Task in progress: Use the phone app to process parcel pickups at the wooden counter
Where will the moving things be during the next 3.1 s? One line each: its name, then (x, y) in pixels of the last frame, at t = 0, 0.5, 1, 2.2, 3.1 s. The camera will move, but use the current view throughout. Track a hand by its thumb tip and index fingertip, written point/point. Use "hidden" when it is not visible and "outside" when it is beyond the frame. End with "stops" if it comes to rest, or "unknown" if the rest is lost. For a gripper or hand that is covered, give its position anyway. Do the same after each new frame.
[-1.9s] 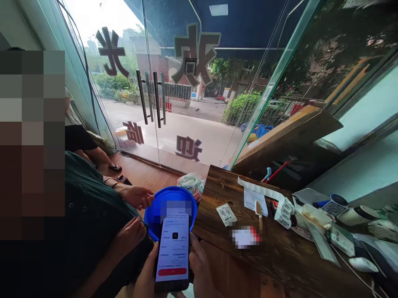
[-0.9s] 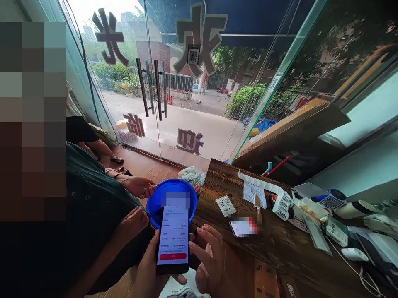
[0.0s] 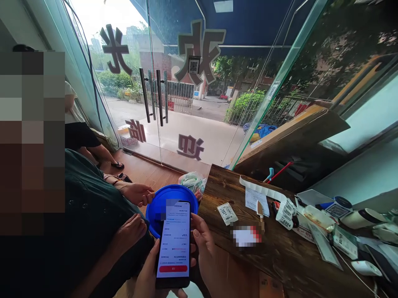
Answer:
left hand: (167, 241)/(182, 235) (166, 242)/(172, 235) (165, 242)/(169, 232) (168, 240)/(180, 236) (165, 238)/(179, 236)
right hand: (196, 228)/(188, 216) (187, 238)/(180, 225) (187, 237)/(181, 226) (187, 235)/(180, 228) (185, 233)/(179, 229)

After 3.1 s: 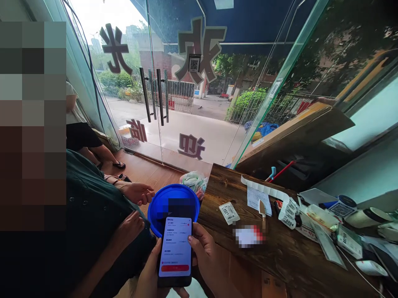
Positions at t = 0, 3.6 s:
black smartphone: (177, 243) (172, 218)
left hand: (167, 238)/(182, 236) (155, 167)/(162, 166)
right hand: (188, 234)/(181, 230) (214, 206)/(207, 188)

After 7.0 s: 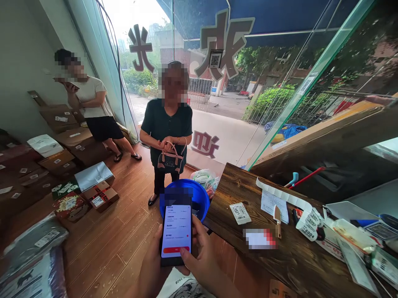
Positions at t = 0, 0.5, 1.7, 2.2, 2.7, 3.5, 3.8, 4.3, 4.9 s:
left hand: (163, 225)/(178, 223) (167, 223)/(186, 224) (168, 220)/(184, 218) (168, 220)/(180, 215) unknown
right hand: (180, 248)/(187, 214) (183, 245)/(187, 213) (184, 225)/(182, 213) (189, 234)/(181, 215) (184, 233)/(181, 224) (184, 233)/(184, 227) (186, 233)/(185, 228) (188, 231)/(184, 229) (185, 235)/(182, 227)

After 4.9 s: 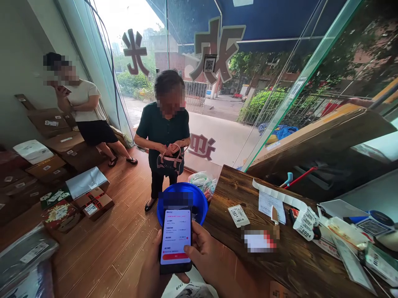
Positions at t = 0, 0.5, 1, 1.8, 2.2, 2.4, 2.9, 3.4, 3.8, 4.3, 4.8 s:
right hand: (184, 244)/(181, 235) (187, 233)/(180, 233) (188, 235)/(180, 231) (185, 247)/(182, 231) (185, 245)/(180, 228) (186, 243)/(180, 228) (185, 245)/(180, 221) (188, 238)/(179, 224) (195, 230)/(179, 228) (196, 226)/(179, 231) (200, 243)/(195, 214)

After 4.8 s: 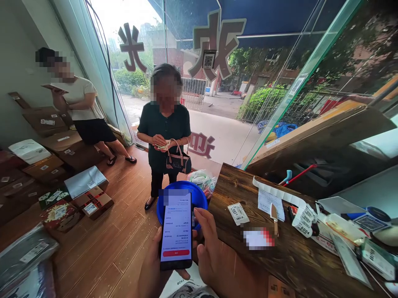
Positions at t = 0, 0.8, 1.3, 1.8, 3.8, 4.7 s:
right hand: (200, 244)/(195, 214) (197, 242)/(186, 215) (202, 240)/(194, 211) (191, 226)/(182, 218) (178, 257)/(180, 218) (179, 257)/(182, 215)

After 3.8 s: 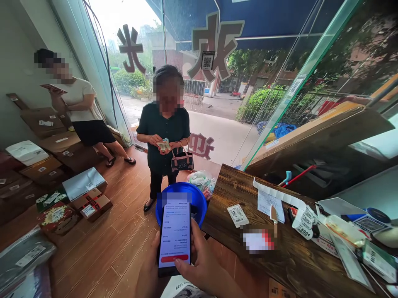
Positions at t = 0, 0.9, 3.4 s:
right hand: (175, 262)/(178, 221) (177, 262)/(180, 218) (181, 252)/(177, 227)

